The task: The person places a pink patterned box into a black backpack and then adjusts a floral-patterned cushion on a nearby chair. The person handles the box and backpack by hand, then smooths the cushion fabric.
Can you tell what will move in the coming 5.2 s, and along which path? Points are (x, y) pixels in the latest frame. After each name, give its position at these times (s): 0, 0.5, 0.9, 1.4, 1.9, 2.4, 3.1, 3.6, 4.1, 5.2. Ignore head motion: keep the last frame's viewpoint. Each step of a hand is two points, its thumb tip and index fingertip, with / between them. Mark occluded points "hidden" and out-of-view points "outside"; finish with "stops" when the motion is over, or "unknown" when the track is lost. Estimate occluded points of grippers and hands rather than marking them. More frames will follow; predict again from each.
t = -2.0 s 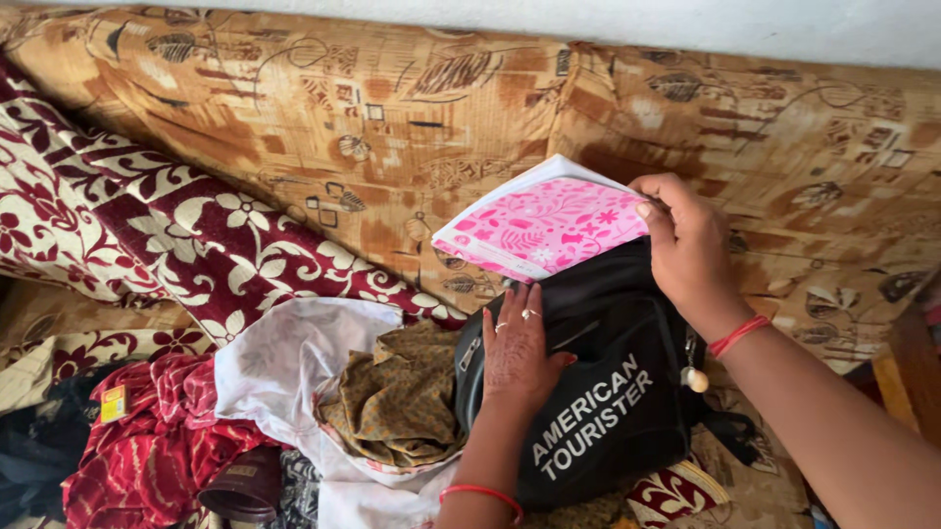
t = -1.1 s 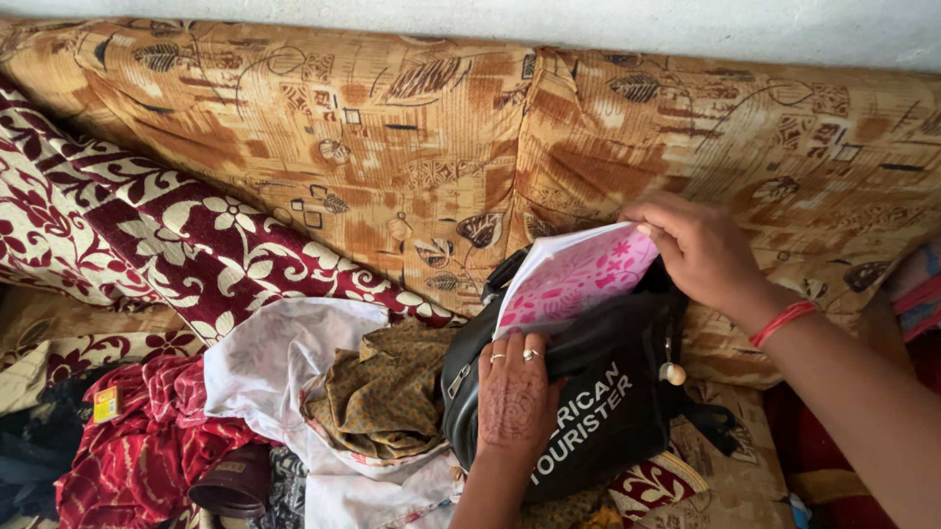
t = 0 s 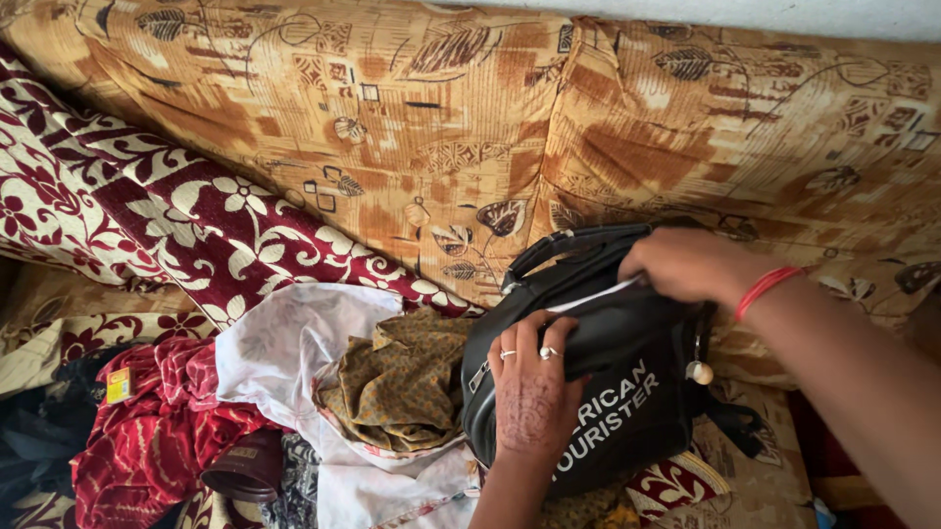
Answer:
black American Tourister backpack: (588, 357) (595, 359) (605, 359) (617, 355) (614, 353) (613, 352) (603, 354) (605, 358) (586, 361) (563, 351)
left hand: (580, 382)/(569, 320) (560, 361)/(541, 306) (469, 364)/(452, 332) (460, 376)/(453, 356) (461, 375)/(452, 356) (472, 369)/(462, 357) (485, 365)/(469, 362) (529, 321)/(507, 315) (558, 281)/(552, 273) (647, 277)/(620, 256)
right hand: (656, 279)/(625, 284) (625, 273)/(602, 270) (543, 285)/(547, 282) (473, 364)/(475, 359) (462, 350)/(466, 347) (464, 345)/(466, 339) (551, 267)/(565, 265) (598, 255)/(611, 255) (594, 258)/(609, 256) (725, 279)/(730, 280)

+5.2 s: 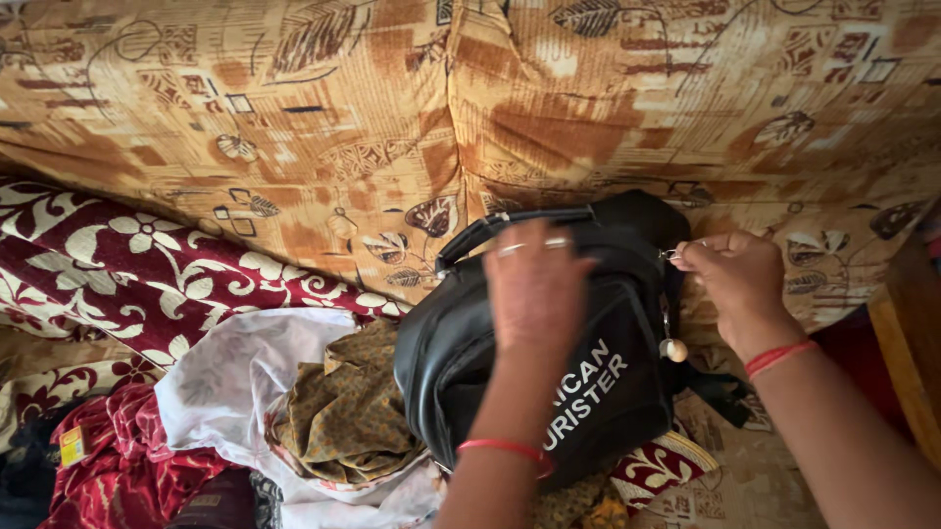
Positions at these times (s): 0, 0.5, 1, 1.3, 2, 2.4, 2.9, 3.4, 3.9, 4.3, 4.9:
black American Tourister backpack: (541, 341) (536, 334) (540, 337) (547, 344) (473, 437) stops
left hand: (589, 265)/(559, 245) (604, 256)/(606, 233) (608, 277)/(611, 235) (643, 307)/(621, 238) (676, 325)/(624, 241) unknown
right hand: (687, 250)/(693, 250) (674, 265)/(677, 269) (674, 276)/(673, 282) (678, 295)/(690, 263) (756, 264)/(761, 182) unknown

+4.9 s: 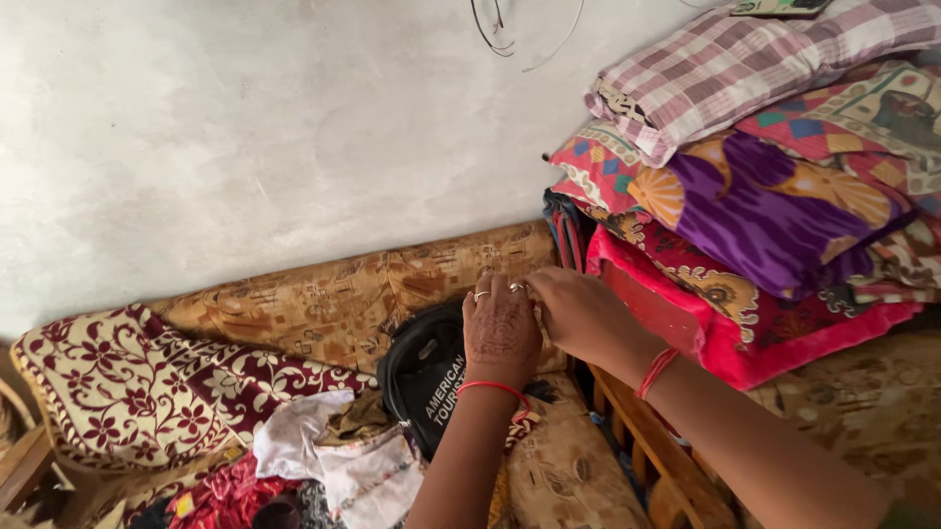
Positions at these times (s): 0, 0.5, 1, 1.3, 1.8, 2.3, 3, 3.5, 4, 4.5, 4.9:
left hand: (531, 310)/(517, 288) (638, 361)/(621, 332) (728, 421)/(696, 389) (757, 501)/(721, 445) outside outside unknown
right hand: (540, 305)/(529, 287) (653, 368)/(648, 349) (733, 430)/(737, 407) (787, 517)/(768, 467) outside outside unknown

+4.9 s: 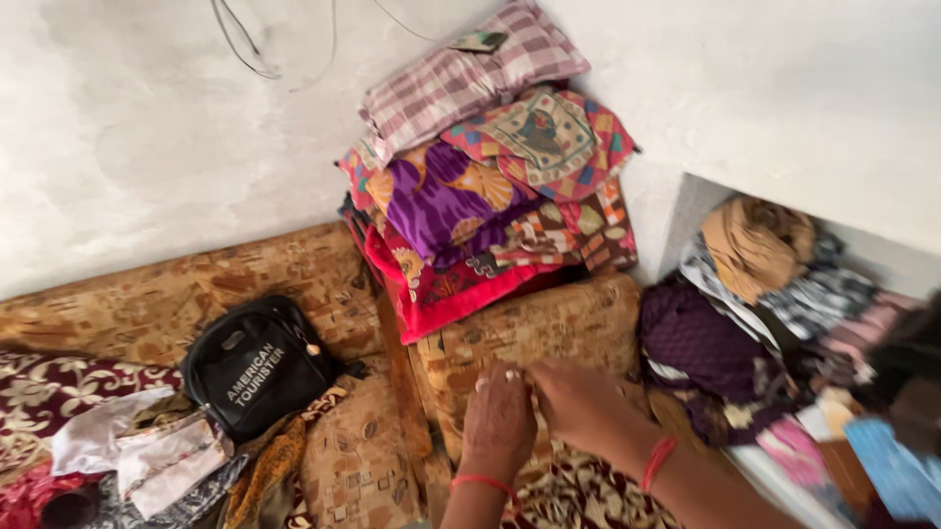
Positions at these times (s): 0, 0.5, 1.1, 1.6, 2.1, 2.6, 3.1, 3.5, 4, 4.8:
cream and maroon floral cushion cover: (581, 478) (581, 478) (581, 478) (581, 478) (581, 478) (581, 478) (581, 478) (581, 488) (581, 494) (583, 497)
left hand: (527, 399)/(524, 382) (580, 366)/(573, 356) (600, 348)/(590, 338) (588, 353)/(580, 343) (560, 383)/(551, 370) (550, 418)/(542, 411) (568, 441)/(558, 440) (568, 452)/(560, 446) (564, 461)/(563, 456) (577, 481)/(561, 483)
right hand: (543, 398)/(539, 384) (591, 364)/(579, 345) (614, 349)/(601, 329) (599, 348)/(588, 327) (567, 379)/(558, 369) (565, 407)/(556, 403) (571, 424)/(565, 421) (565, 438)/(561, 434) (568, 447)/(556, 438) (568, 448)/(558, 440)

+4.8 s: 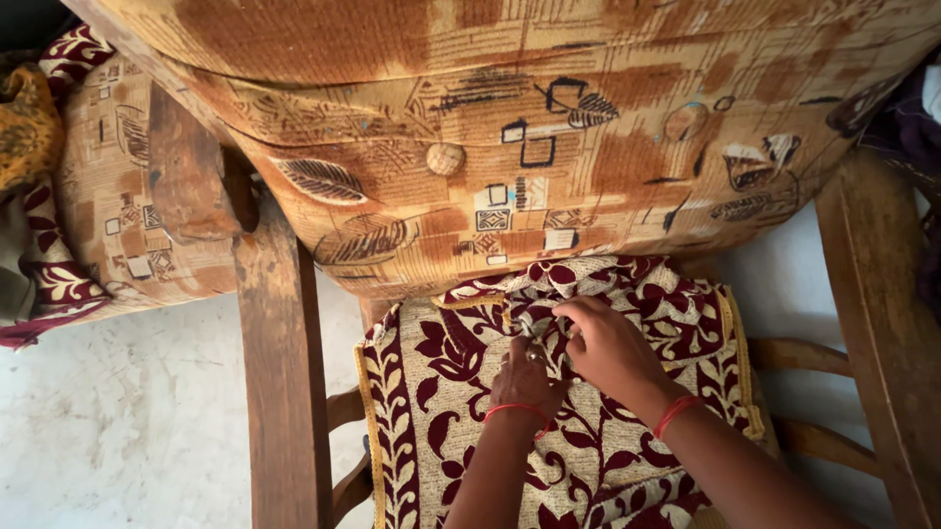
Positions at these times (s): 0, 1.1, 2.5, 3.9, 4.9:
cream and maroon floral cushion cover: (570, 375) (570, 484) hidden hidden hidden
left hand: (569, 386)/(537, 370) (557, 457)/(563, 412) unknown
right hand: (574, 337)/(558, 311) (630, 479)/(617, 386) unknown

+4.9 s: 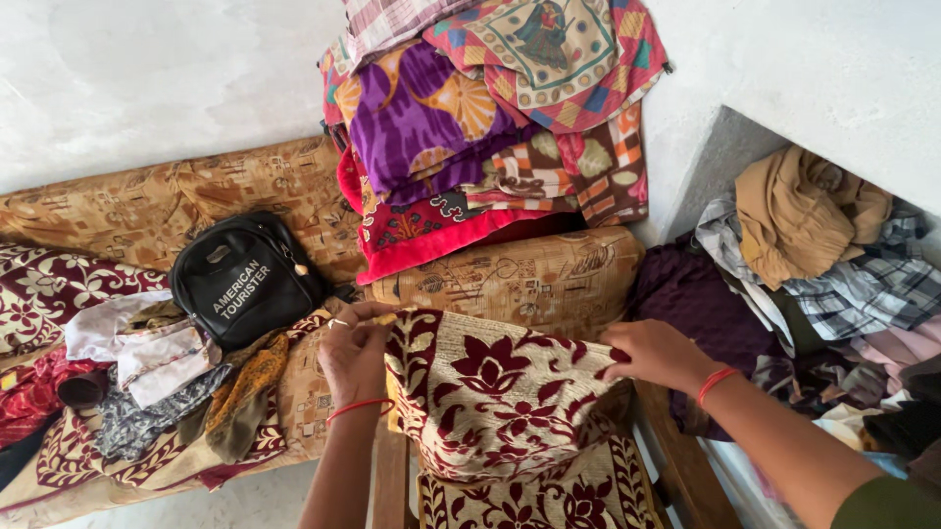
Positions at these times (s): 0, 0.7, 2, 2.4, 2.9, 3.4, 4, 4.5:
cream and maroon floral cushion cover: (503, 397) (522, 401) (517, 394) (518, 384) (509, 370) (508, 350) (515, 335) (520, 328)
left hand: (389, 325)/(389, 309) (353, 338)/(346, 323) (356, 360)/(353, 347) (362, 359)/(358, 349) (358, 347)/(355, 337) (361, 324)/(362, 310) (390, 316)/(397, 304) (407, 298)/(408, 289)
right hand: (607, 379)/(605, 344) (639, 331)/(647, 326) (650, 326)/(645, 315) (643, 316)/(640, 310) (625, 298)/(626, 291) (618, 284)/(622, 276) (605, 267)/(607, 259) (598, 260)/(597, 253)

